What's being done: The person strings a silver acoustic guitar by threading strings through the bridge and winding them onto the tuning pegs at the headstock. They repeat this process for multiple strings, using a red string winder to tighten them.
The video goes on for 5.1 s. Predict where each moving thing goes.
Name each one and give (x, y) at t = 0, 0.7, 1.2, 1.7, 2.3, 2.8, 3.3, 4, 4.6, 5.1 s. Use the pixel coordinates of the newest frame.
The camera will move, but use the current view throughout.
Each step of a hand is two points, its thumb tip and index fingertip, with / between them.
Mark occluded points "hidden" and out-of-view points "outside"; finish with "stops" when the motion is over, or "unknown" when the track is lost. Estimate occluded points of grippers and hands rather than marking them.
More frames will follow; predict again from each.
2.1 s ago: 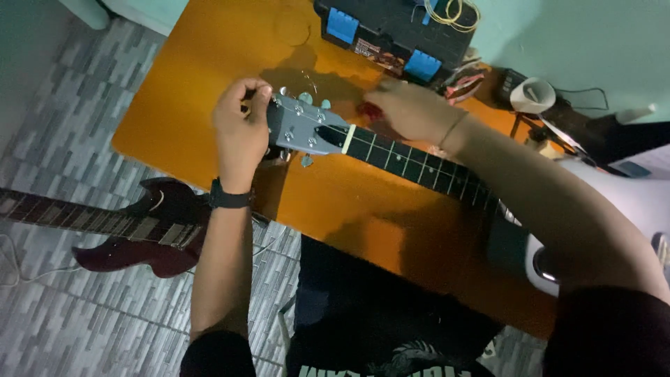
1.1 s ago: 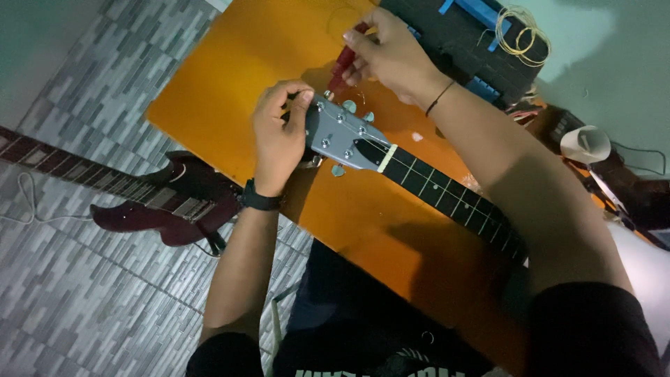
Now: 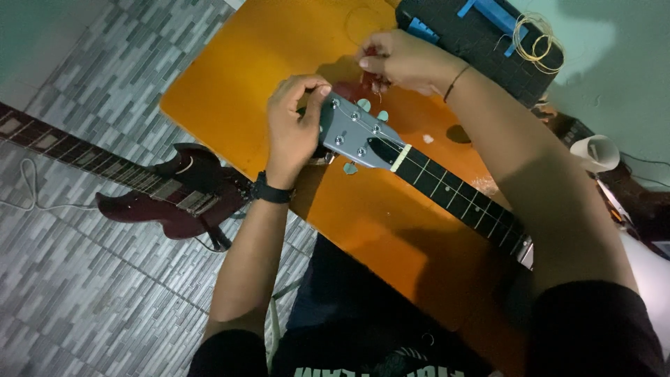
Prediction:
red string winder: (366, 73) (339, 62) (365, 74) (352, 59) (347, 68) (372, 77) (338, 66) (363, 80) (347, 61) (365, 81)
left hand: (327, 85)/(329, 90) (327, 83)/(330, 91) (326, 88)/(331, 93) (325, 87)/(331, 96) (328, 91)/(333, 98) (325, 91)/(329, 102) (322, 92)/(324, 101) (321, 91)/(323, 100) (321, 93)/(321, 100) (320, 95)/(321, 105)
right hand: (361, 61)/(356, 62) (330, 56)/(327, 45) (353, 81)/(350, 72) (348, 57)/(341, 45) (339, 66)/(338, 58) (369, 76)/(359, 65) (330, 60)/(328, 49) (356, 83)/(353, 77) (345, 56)/(337, 42) (355, 84)/(352, 75)

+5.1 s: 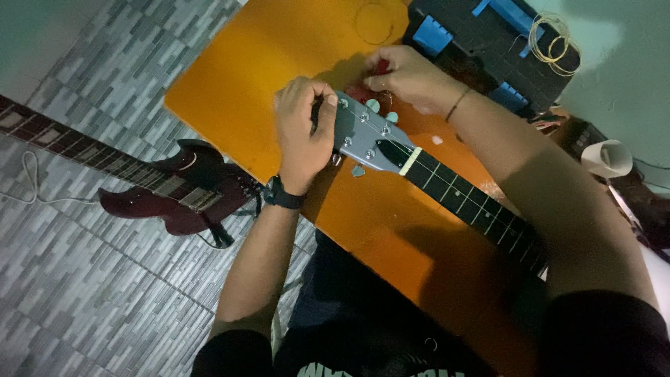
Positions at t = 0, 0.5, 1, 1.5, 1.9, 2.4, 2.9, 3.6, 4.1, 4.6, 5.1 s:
red string winder: (375, 80) (363, 57) (377, 79) (350, 53) (366, 64) (372, 76) (354, 58) (369, 69) (348, 62) (370, 67) (371, 74)
left hand: (331, 94)/(331, 105) (326, 100)/(328, 104) (327, 98)/(329, 101) (353, 113)/(344, 83) (352, 112)/(342, 92) (340, 99)/(339, 104) (332, 94)/(329, 101) (332, 94)/(331, 96) stops
right hand: (364, 83)/(362, 73) (359, 55)/(352, 42) (367, 83)/(362, 73) (337, 60)/(333, 42) (365, 57)/(354, 41) (358, 78)/(366, 71) (349, 52)/(338, 36) (354, 76)/(349, 65) (338, 56)/(331, 43) (365, 59)/(353, 45) (360, 80)/(354, 70)

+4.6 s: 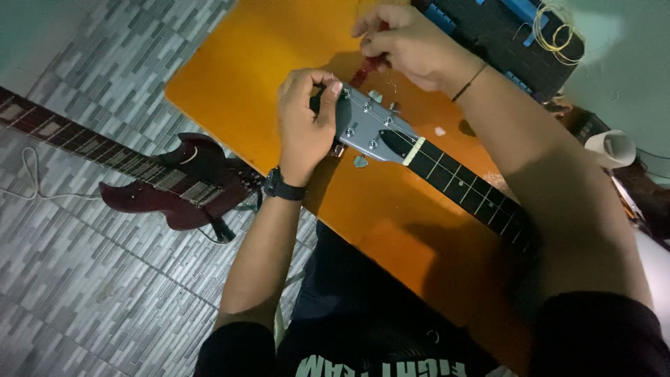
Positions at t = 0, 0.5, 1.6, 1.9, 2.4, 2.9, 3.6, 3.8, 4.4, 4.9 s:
red string winder: (372, 58) (373, 65) (371, 58) (358, 51) (369, 58) (375, 65) (363, 50) (353, 50) (384, 66) (358, 50)
left hand: (336, 83)/(333, 85) (336, 83)/(334, 86) (340, 85)/(337, 84) (359, 100)/(347, 82) (358, 99)/(348, 80) (356, 99)/(349, 84) (362, 100)/(351, 73) stops
right hand: (367, 49)/(355, 35) (361, 72)/(356, 61) (358, 67)/(352, 53) (346, 50)/(339, 35) (365, 49)/(352, 32) (365, 72)/(354, 57) (351, 54)/(347, 35) (345, 45)/(337, 26) (380, 73)/(367, 55) (344, 57)/(337, 37)

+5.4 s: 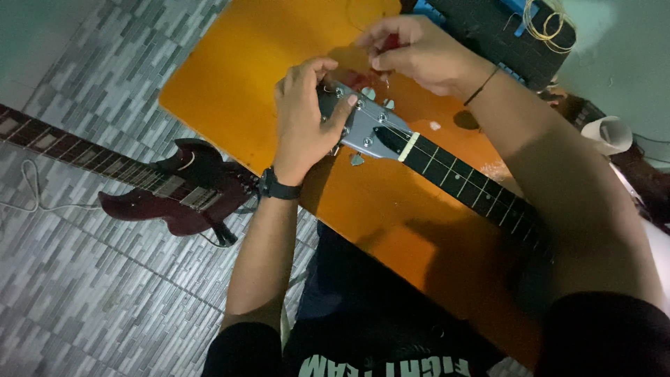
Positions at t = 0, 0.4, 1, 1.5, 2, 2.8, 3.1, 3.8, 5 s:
red string winder: (379, 59) (366, 54) (414, 59) (439, 115) stops
left hand: (355, 96)/(335, 68) (357, 96)/(336, 65) (352, 93)/(336, 67) (360, 99)/(343, 74) (341, 90)/(337, 81) (558, 288)/(560, 229) (564, 293)/(579, 238) (498, 229)/(505, 178) (442, 255)/(432, 239)
right hand: (373, 62)/(358, 46) (354, 64)/(344, 52) (416, 50)/(409, 37) (435, 95)/(433, 86) (451, 109)/(458, 83) outside outside (590, 291)/(635, 264) unknown

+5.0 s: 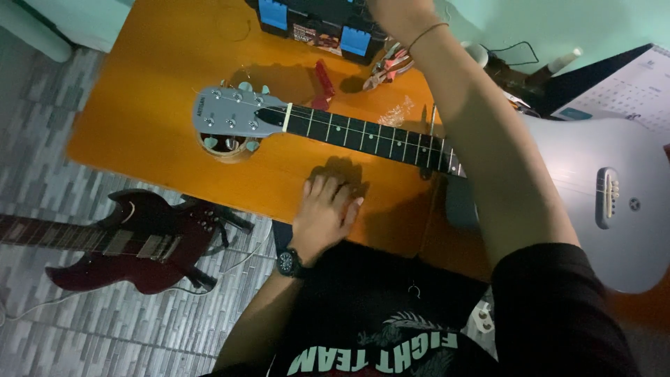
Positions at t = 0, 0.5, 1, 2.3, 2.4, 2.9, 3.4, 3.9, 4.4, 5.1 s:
bronze guitar string: hidden hidden (456, 209) (442, 222) (443, 220) (458, 209) (435, 219) (457, 219) (437, 213) (419, 214)
left hand: (361, 201)/(350, 191) (361, 202)/(355, 192) (453, 229)/(453, 211) (465, 227)/(458, 221) (460, 227)/(457, 214) (456, 243)/(455, 236) (452, 219)/(430, 208) (462, 253)/(449, 249) (452, 231)/(443, 232) (419, 208)/(422, 213)

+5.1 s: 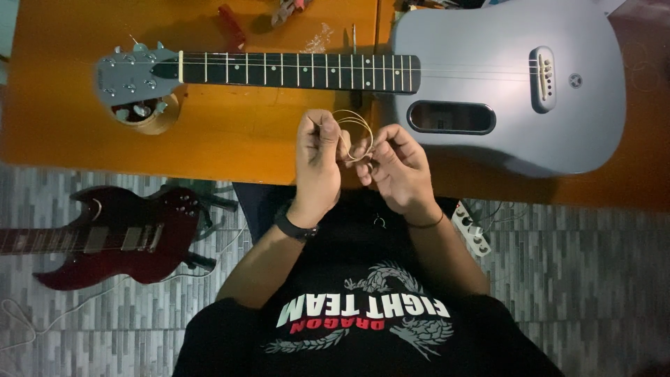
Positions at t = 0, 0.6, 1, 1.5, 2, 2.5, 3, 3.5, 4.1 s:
bronze guitar string: (350, 136) (357, 141) (364, 149) (364, 142) (365, 139) (364, 171) (357, 130) (348, 115) (324, 119)
left hand: (324, 120)/(334, 126) (346, 123)/(345, 129) (357, 127)/(357, 130) (342, 122)/(350, 126) (346, 132)/(343, 114) (360, 159)/(354, 120) (330, 160)/(337, 139) (279, 140)/(290, 147) (101, 121)/(105, 121)
right hand: (380, 142)/(377, 140) (368, 155)/(358, 157) (383, 173)/(377, 173) (361, 162)/(364, 147) (377, 157)/(374, 153) (412, 133)/(411, 119) (471, 125)/(461, 102) (494, 117)/(499, 91) (554, 110)/(558, 109)

